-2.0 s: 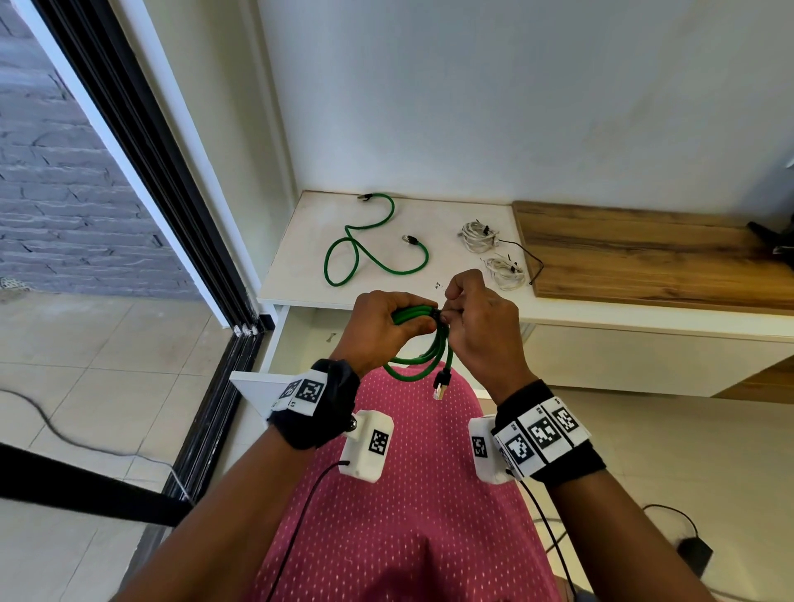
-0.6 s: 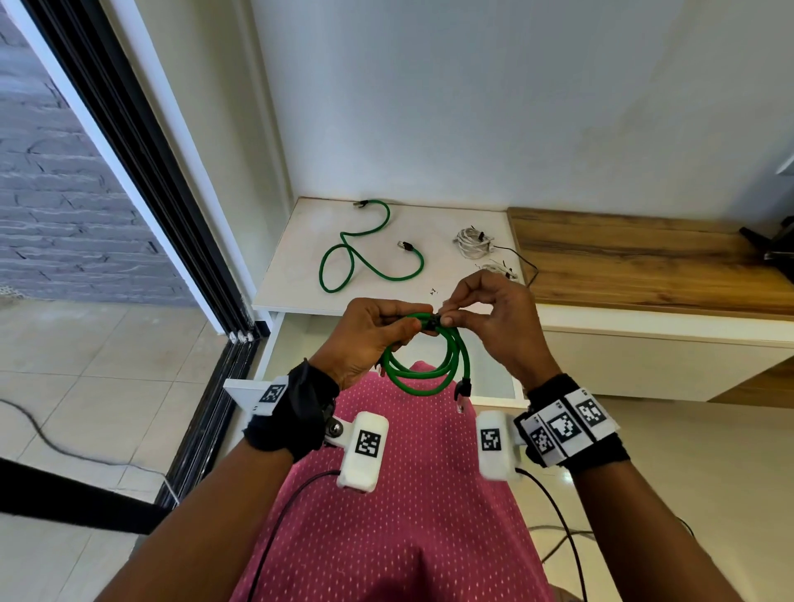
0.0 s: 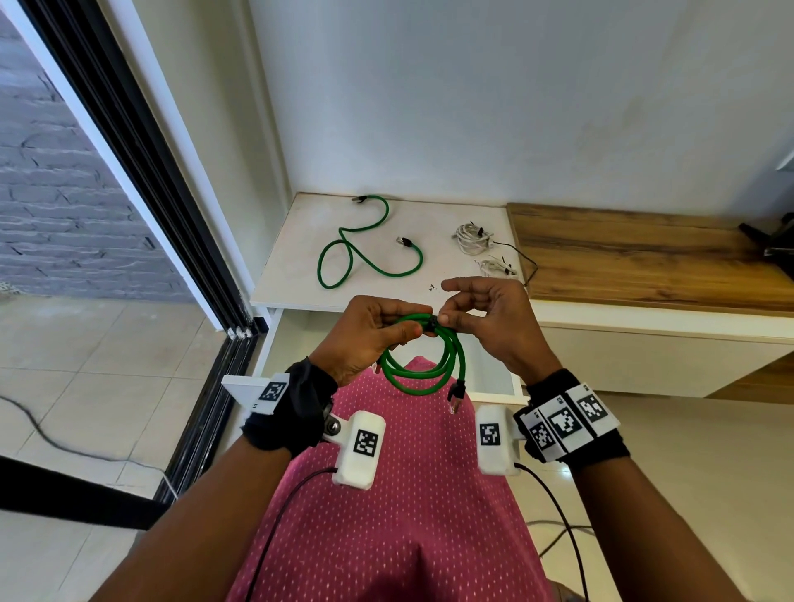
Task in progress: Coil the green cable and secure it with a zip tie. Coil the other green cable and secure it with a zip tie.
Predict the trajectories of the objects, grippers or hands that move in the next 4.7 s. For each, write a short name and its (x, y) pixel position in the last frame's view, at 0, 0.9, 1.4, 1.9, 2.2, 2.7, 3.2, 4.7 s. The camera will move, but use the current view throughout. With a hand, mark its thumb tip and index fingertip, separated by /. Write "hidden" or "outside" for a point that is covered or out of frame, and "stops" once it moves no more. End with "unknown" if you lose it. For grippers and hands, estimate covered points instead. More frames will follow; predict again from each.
green cable: (422, 355) (425, 359) (425, 358) (430, 351) (430, 346) (433, 334) (442, 284) (456, 270)
green cable: (361, 246) (361, 246) (361, 246) (361, 246) (361, 246) (361, 246) (361, 246) (317, 240)
left hand: (418, 328)/(427, 311) (415, 312)/(417, 317) (416, 323)/(423, 314) (409, 304)/(414, 311) (401, 305)/(403, 306) (402, 310)/(415, 308) (403, 271)/(408, 271) (316, 263)/(324, 279)
right hand: (438, 320)/(442, 288) (429, 337)/(433, 308) (444, 324)/(447, 309) (427, 335)/(431, 313) (422, 329)/(427, 308) (431, 309)/(431, 294) (467, 281)/(462, 282) (354, 283)/(352, 276)

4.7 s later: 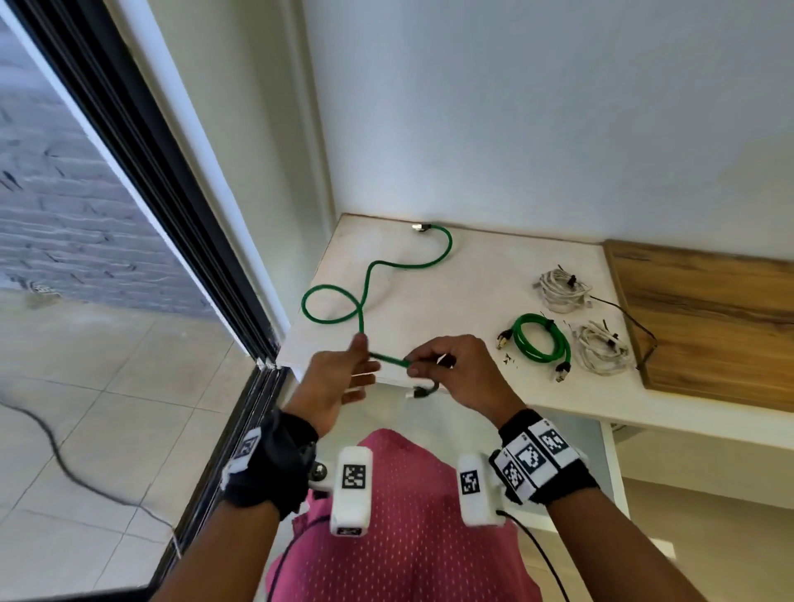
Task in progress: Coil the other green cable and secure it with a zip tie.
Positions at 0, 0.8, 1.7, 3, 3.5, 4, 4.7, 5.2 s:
green cable: (366, 302) (418, 336) (442, 429) (412, 446) (377, 435) (460, 494) (450, 495) (373, 444)
left hand: (363, 336)/(372, 354) (338, 410)/(380, 427) (360, 359)/(343, 302) (394, 438)/(480, 428) (354, 369)/(392, 378) (441, 482)/(520, 512) (452, 498)/(503, 548) (349, 365)/(382, 372)
right hand: (412, 370)/(410, 360) (469, 298)/(457, 287) (475, 491)/(462, 477) (454, 467)/(463, 463) (464, 576)/(428, 521) (516, 460)/(516, 447) (486, 458)/(468, 463) (445, 565)/(432, 526)

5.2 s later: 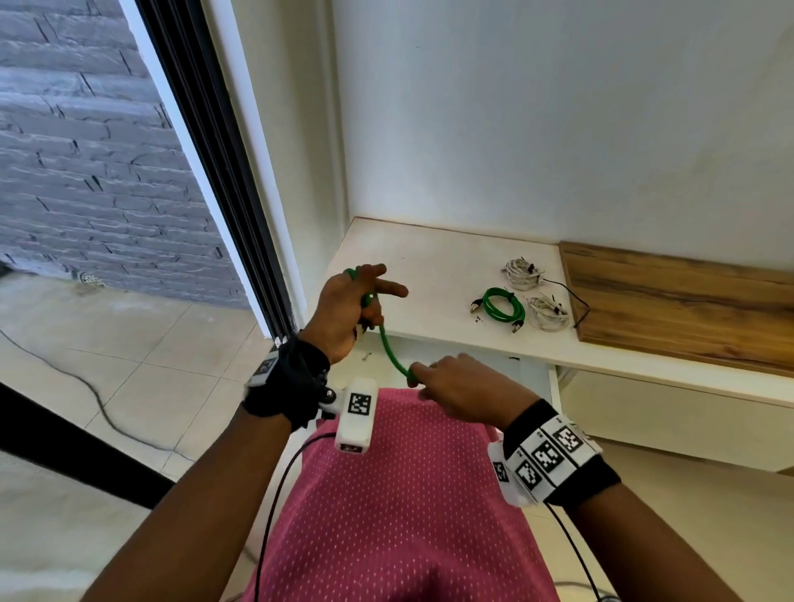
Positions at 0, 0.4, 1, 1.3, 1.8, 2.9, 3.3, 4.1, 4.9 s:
green cable: (378, 325) (422, 328) (396, 314) (409, 344) (434, 384) (471, 344) (488, 337) (480, 322) (497, 322)
black zip tie: (573, 293) (573, 293) (573, 293) (573, 293) (573, 293) (573, 293) (573, 293) (574, 291) (471, 273)
left hand: (369, 261)/(386, 272) (415, 300)/(447, 329) (380, 270)/(393, 289) (423, 314)/(428, 350) (430, 317)/(452, 366) (457, 320)/(469, 320) (480, 316)/(486, 327) (471, 306)/(474, 316) (485, 306)/(494, 313)
right hand: (420, 394)/(413, 380) (451, 298)/(447, 295) (444, 371)/(422, 349) (415, 352)/(417, 351) (434, 344)/(413, 333) (488, 333)/(484, 314) (501, 326)/(499, 310) (585, 306)/(588, 321) (544, 307)/(544, 291)

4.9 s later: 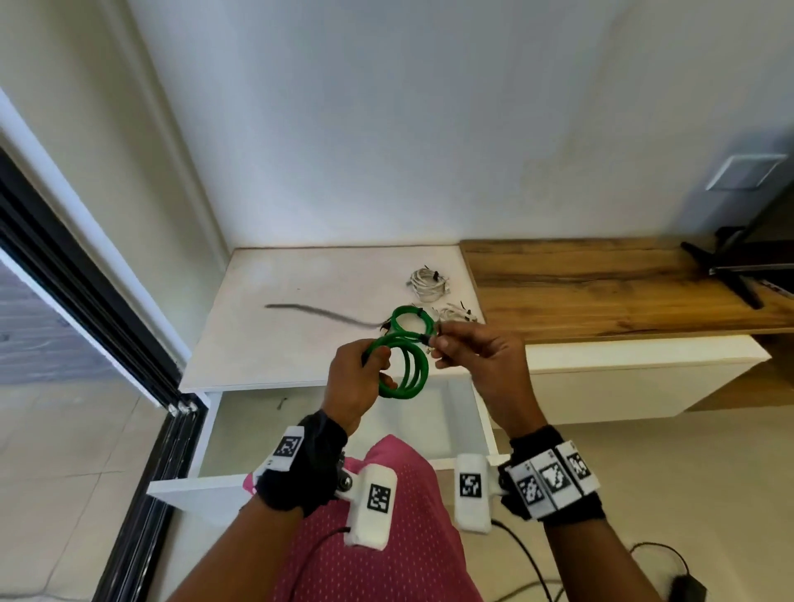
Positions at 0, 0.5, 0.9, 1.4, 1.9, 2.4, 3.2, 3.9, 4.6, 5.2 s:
green cable: (399, 365) (400, 392) (388, 400) (345, 398) (319, 386) (345, 396) (381, 400) (380, 404) (335, 408) (358, 424)
black zip tie: (354, 321) (358, 360) (363, 338) (439, 350) (364, 365) (426, 454) (382, 464) (371, 472) (361, 407) (415, 431)
left hand: (383, 349)/(393, 355) (385, 366)/(398, 371) (372, 370)/(383, 363) (325, 375)/(337, 370) (296, 363)/(308, 359) (325, 370)/(336, 363) (351, 371)/(373, 366) (347, 363)/(373, 370) (301, 368)/(322, 379) (326, 377)/(352, 397)
right hand: (443, 343)/(439, 325) (417, 381)/(415, 363) (408, 404)/(401, 389) (492, 347)/(491, 333) (467, 356)/(477, 338) (407, 385)/(429, 367) (388, 391)/(408, 381) (381, 400)/(410, 375) (401, 418)/(369, 399) (402, 379)/(394, 373)

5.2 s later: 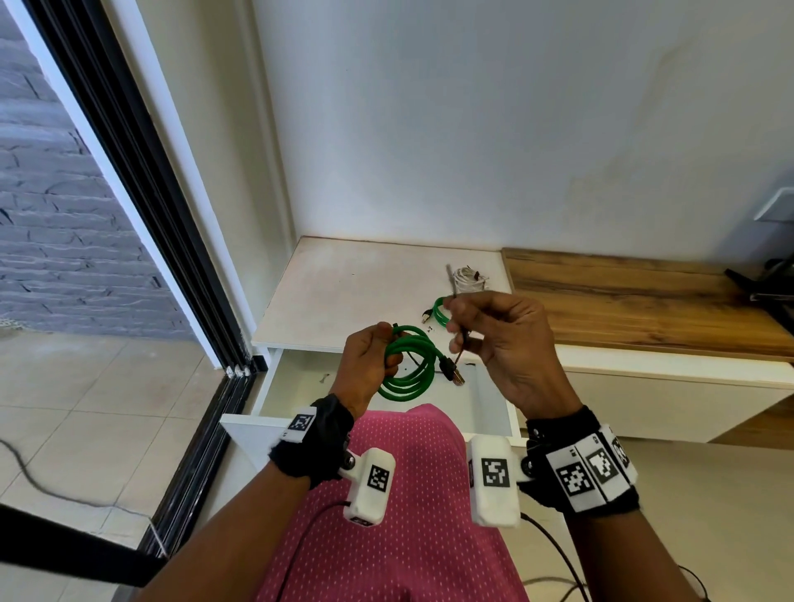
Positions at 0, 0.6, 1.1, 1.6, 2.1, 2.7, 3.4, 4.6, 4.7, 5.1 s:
green cable: (408, 362) (413, 365) (388, 354) (362, 340) (360, 322) (393, 328) (414, 355) (390, 314) (393, 314) (395, 325)
black zip tie: (460, 351) (438, 387) (454, 361) (428, 349) (413, 335) (397, 359) (407, 359) (379, 308) (381, 326) (421, 354)
left hand: (386, 323)/(406, 340) (402, 324)/(421, 332) (369, 316)/(388, 326) (330, 306)/(352, 316) (323, 290)/(347, 297) (367, 289)/(388, 302) (415, 311)/(426, 326) (362, 277)/(387, 286) (363, 276)/(388, 286) (374, 282)/(397, 303)
right hand: (455, 310)/(449, 306) (429, 340)/(428, 339) (469, 324)/(464, 323) (470, 336)/(463, 337) (464, 343)/(457, 339) (431, 302)/(428, 299) (422, 296)/(416, 302) (385, 324)/(385, 319) (386, 326)/(386, 320) (397, 327)/(399, 327)

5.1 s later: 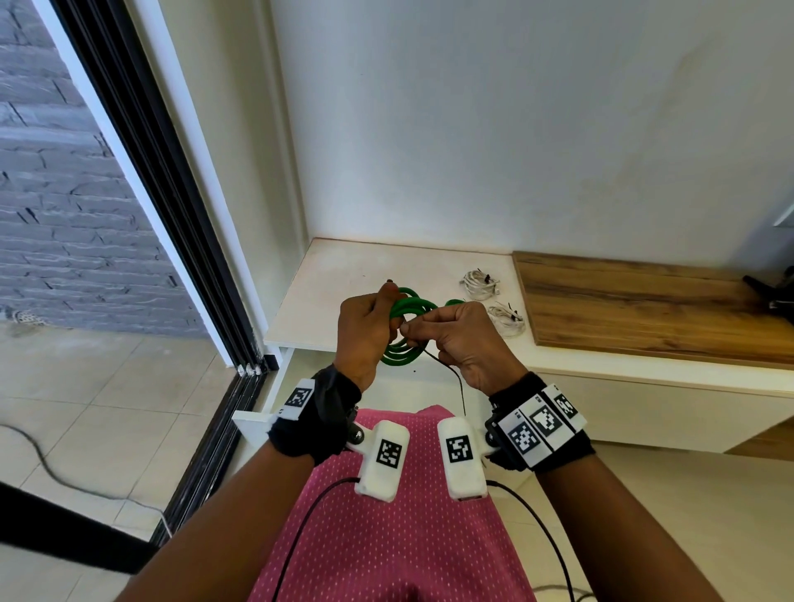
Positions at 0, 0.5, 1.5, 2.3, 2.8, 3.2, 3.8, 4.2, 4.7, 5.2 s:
green cable: (407, 326) (396, 325) (390, 330) (400, 336) (395, 343) (394, 344) (392, 337) (394, 337) (400, 330) (405, 333)
black zip tie: (432, 355) (427, 355) (400, 323) (399, 327) (422, 341) (429, 339) (420, 348) (414, 338) (413, 326) (381, 298)
left hand: (387, 283)/(409, 304) (378, 285)/(392, 303) (374, 286)/(387, 313) (386, 296)/(398, 317) (381, 295)/(396, 315) (385, 298)/(393, 318) (374, 290)/(385, 309) (375, 291)/(392, 304) (376, 283)/(375, 298) (374, 284)/(387, 313)
right hand: (409, 328)/(410, 328) (408, 335)/(404, 342) (415, 333)/(418, 342) (410, 341)/(415, 348) (426, 339)/(416, 334) (442, 342)/(422, 339) (440, 369)/(431, 354) (444, 354)/(431, 344) (433, 329)/(431, 324) (426, 324)/(430, 316)

